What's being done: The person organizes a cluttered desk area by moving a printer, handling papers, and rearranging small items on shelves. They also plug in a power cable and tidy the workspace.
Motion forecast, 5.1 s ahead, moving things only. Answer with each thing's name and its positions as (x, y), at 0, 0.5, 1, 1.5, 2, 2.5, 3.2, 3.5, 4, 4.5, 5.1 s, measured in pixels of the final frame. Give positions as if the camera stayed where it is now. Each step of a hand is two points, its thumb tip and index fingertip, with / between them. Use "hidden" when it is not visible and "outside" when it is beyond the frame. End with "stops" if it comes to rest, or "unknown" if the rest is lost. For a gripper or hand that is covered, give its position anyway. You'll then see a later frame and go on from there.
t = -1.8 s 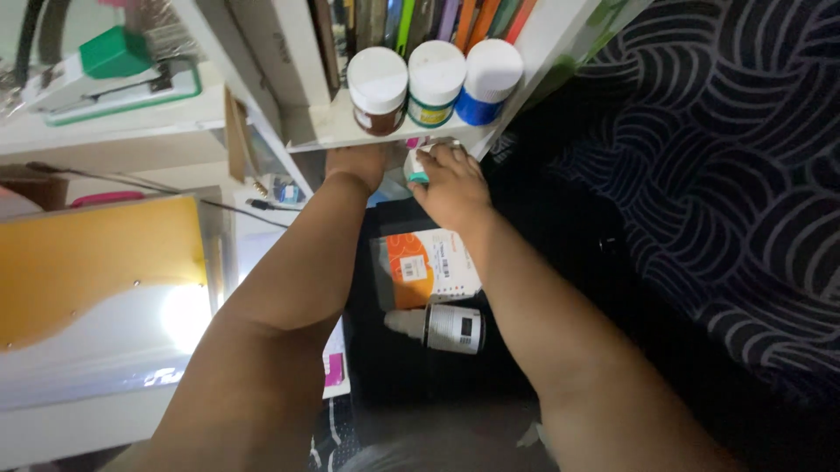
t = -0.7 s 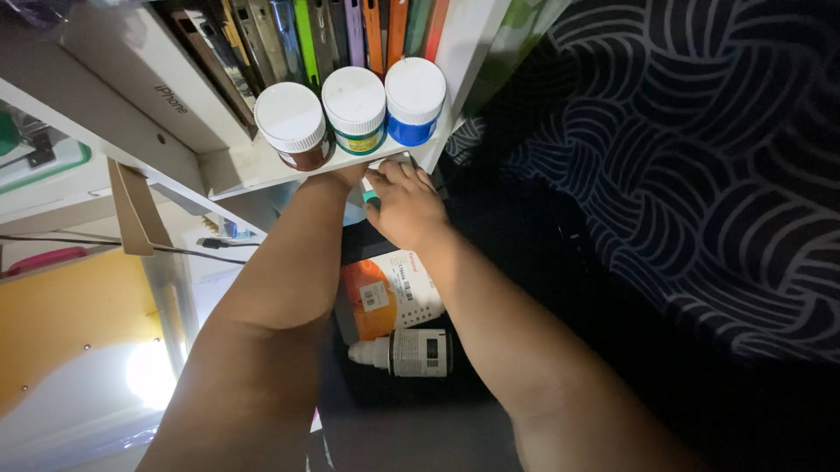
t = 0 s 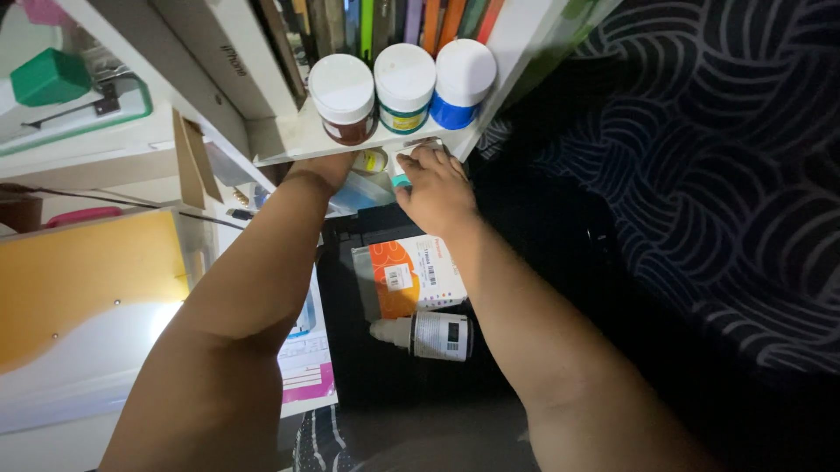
black ink bottle with white label: (430, 336) (430, 336) (430, 336) (430, 336) (427, 350) (349, 260) hidden hidden hidden hidden hidden
blue ink bottle: (307, 315) (307, 315) (307, 315) (307, 315) (282, 315) (250, 287) (258, 231) (300, 194) (364, 167) hidden hidden
teal mouse box: (400, 181) (400, 183) (404, 179) (406, 184) (378, 196) stops
white mouse box: (407, 156) (404, 158) (410, 155) (415, 154) (390, 185) (390, 185) (397, 170) (399, 165) stops
translucent blue plastic case: (360, 195) (360, 195) (360, 195) (360, 195) (360, 195) (360, 195) (360, 195) (360, 195) (360, 195) (360, 195) (319, 195)
left hand: (353, 136)/(344, 121) (356, 132)/(349, 117) (376, 106)/(369, 91) (316, 212)/(325, 202) (313, 313)/(277, 276) (303, 276)/(281, 236) (314, 235)/(291, 199) (341, 202)/(325, 179) (372, 171)/(357, 150) (332, 229)/(337, 223) (324, 221)/(349, 225)
right hand: (400, 190)/(401, 156) (400, 193)/(401, 157) (403, 191)/(402, 157) (408, 184)/(407, 156) (385, 338)/(397, 313) (377, 279)/(361, 240) (362, 128)/(372, 107) (375, 131)/(378, 106) (425, 174)/(413, 153) (372, 195)/(366, 192) (349, 212)/(349, 178)

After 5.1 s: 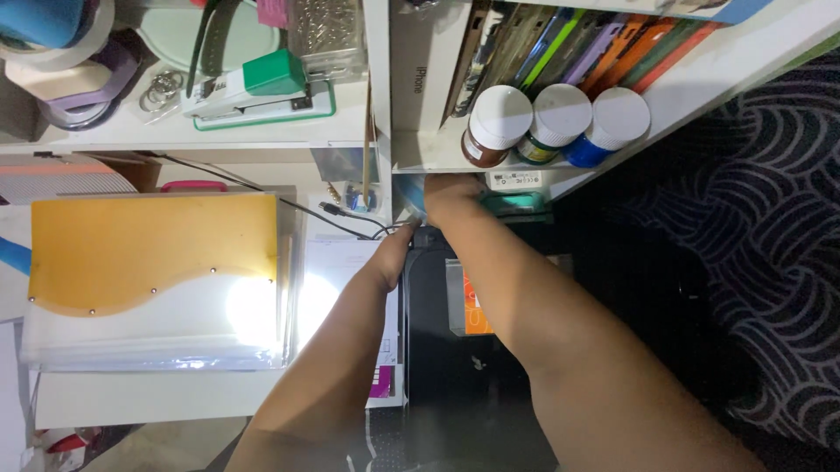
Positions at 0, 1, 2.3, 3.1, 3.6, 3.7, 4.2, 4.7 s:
orange and white packet: (470, 302) (470, 302) (470, 302) (470, 302) (470, 302) (470, 302) (470, 302) (519, 306)
white mouse box: (513, 180) (513, 180) (513, 180) (513, 180) (508, 185) (516, 184) (513, 178) (530, 189)
left hand: (414, 220)/(431, 227) (411, 232)/(428, 229) (420, 223)/(408, 203) (430, 227)/(422, 205) (429, 230)/(424, 211) (431, 230)/(426, 211) (444, 234)/(436, 213) (482, 330)/(458, 276)
right hand: (436, 215)/(440, 184) (428, 215)/(436, 167) (461, 165)/(452, 140) (453, 185)/(459, 160) (531, 197)/(507, 165) (550, 206)/(525, 174) (518, 201)/(510, 186) (547, 320)/(533, 258)

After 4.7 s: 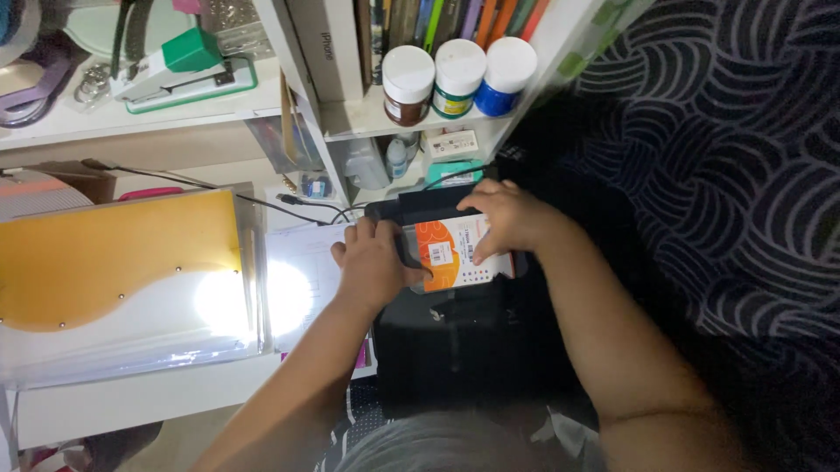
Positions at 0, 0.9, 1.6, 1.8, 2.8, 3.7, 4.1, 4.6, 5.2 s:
orange and white packet: (453, 252) (453, 195) (445, 212) (435, 237) (437, 131) stops
teal mouse box: (454, 173) (454, 173) (454, 173) (454, 173) (454, 173) (454, 173) (454, 173) (433, 155) (434, 162)
left hand: (423, 280)/(396, 234) (426, 243)/(431, 225) (422, 251)/(429, 225) (402, 248)/(414, 224) (408, 141)/(403, 144) (417, 130)/(407, 122) (412, 111)/(391, 99) (417, 129)/(404, 109) (413, 130)/(402, 118)
right hand: (483, 263)/(464, 209) (481, 203)/(469, 189) (462, 222)/(471, 203) (459, 234)/(457, 222) (470, 135)/(467, 124) (461, 127)/(472, 121) (465, 125)/(483, 109) (436, 150)/(452, 126) (430, 164)/(448, 143)

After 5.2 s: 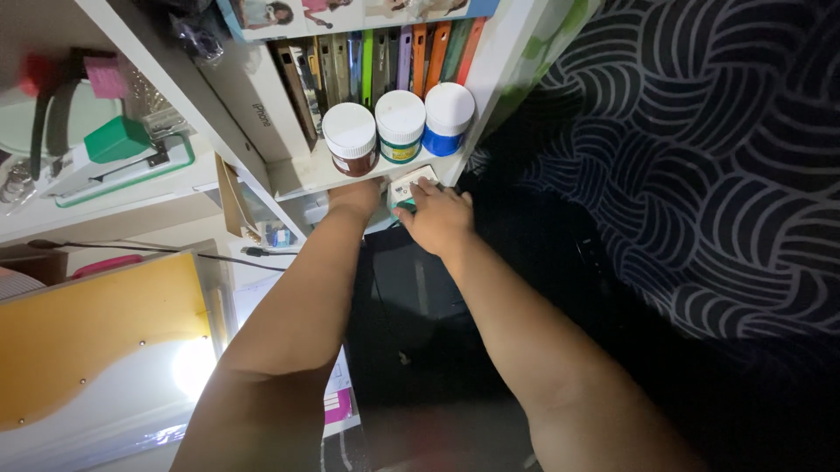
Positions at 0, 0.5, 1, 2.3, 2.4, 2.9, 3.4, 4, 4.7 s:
teal mouse box: (403, 208) (403, 207) (400, 209) (415, 239) stops
white papers with magenta packet: (269, 328) (269, 328) (269, 328) (269, 328) (269, 328) (269, 328) (297, 378) (153, 393) (100, 388)
black cloth: hidden hidden hidden (506, 208) (492, 212) (466, 233) stops
left hand: (382, 177)/(369, 166) (386, 168)/(369, 154) (388, 175)/(382, 155) (350, 315)/(336, 288) (353, 331)/(337, 302) (314, 404)/(266, 413) (305, 387)/(295, 399) (173, 431)/(161, 422) (317, 377)/(299, 363)
right hand: (399, 211)/(416, 187) (399, 211)/(417, 185) (408, 207)/(416, 177) (522, 224)/(524, 223) (500, 230)/(501, 220) (366, 392)/(330, 378) (346, 424)/(324, 424) (315, 410)/(298, 416) (427, 305)/(403, 288)

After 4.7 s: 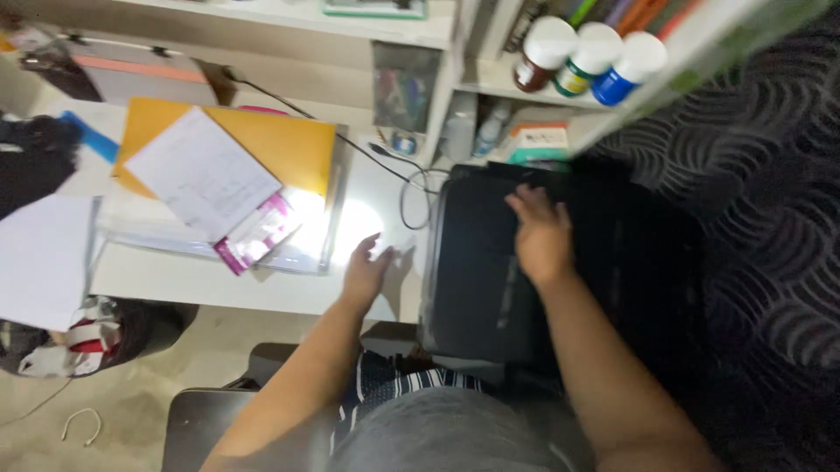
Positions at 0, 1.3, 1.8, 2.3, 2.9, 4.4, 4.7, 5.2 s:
black printer: (562, 273) (534, 293) (486, 321) (457, 329) (472, 321) stops
teal mouse box: (538, 157) (538, 157) (538, 157) (538, 157) (538, 157) (431, 148) (424, 138) (418, 133)
black cloth: (598, 168) hidden hidden hidden (581, 188) (496, 137) (493, 155) (492, 146)
left hand: (392, 250)/(375, 235) (400, 266)/(432, 276) (359, 282)/(388, 285) (328, 279)/(344, 287) (501, 225)/(501, 205) (427, 173)/(401, 141) (422, 164)/(393, 135) (418, 162)/(387, 133)
right hand: (526, 222)/(511, 199) (655, 279)/(689, 297) (608, 316)/(641, 335) (579, 340)/(611, 354) (563, 190)/(574, 175) (494, 156)/(495, 158) (494, 180)/(493, 183) (502, 154)/(492, 150)

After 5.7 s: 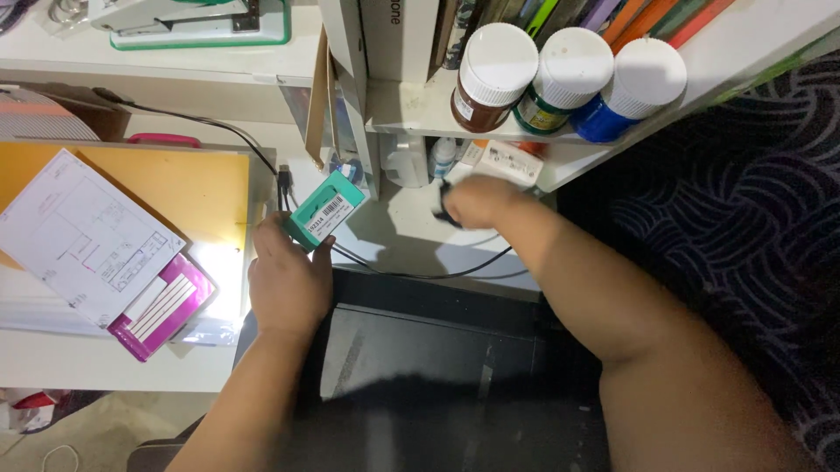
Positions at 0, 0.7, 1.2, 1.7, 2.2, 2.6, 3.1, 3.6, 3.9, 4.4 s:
teal mouse box: (325, 210) (339, 218) (318, 199) (320, 200) (323, 199) (323, 200) (284, 202) (274, 208) (278, 208) (286, 202)
black cloth: (448, 207) (424, 207) (430, 202) (444, 215) (465, 218) (461, 222) (357, 227) (347, 238) (438, 248) hidden
left hand: (331, 244)/(282, 215) (337, 247)/(297, 216) (320, 224)/(275, 207) (339, 223)/(281, 188) (335, 231)/(288, 193) (336, 233)/(288, 196) (296, 233)/(248, 214) (288, 232)/(241, 219) (293, 233)/(243, 214) (299, 228)/(249, 209)
right hand: (469, 218)/(463, 219) (442, 225)/(414, 209) (456, 215)/(424, 190) (472, 221)/(448, 216) (498, 225)/(472, 220) (493, 233)/(468, 226) (381, 233)/(378, 229) (365, 246)/(359, 245) (461, 256)/(460, 256) (464, 228)/(464, 228)

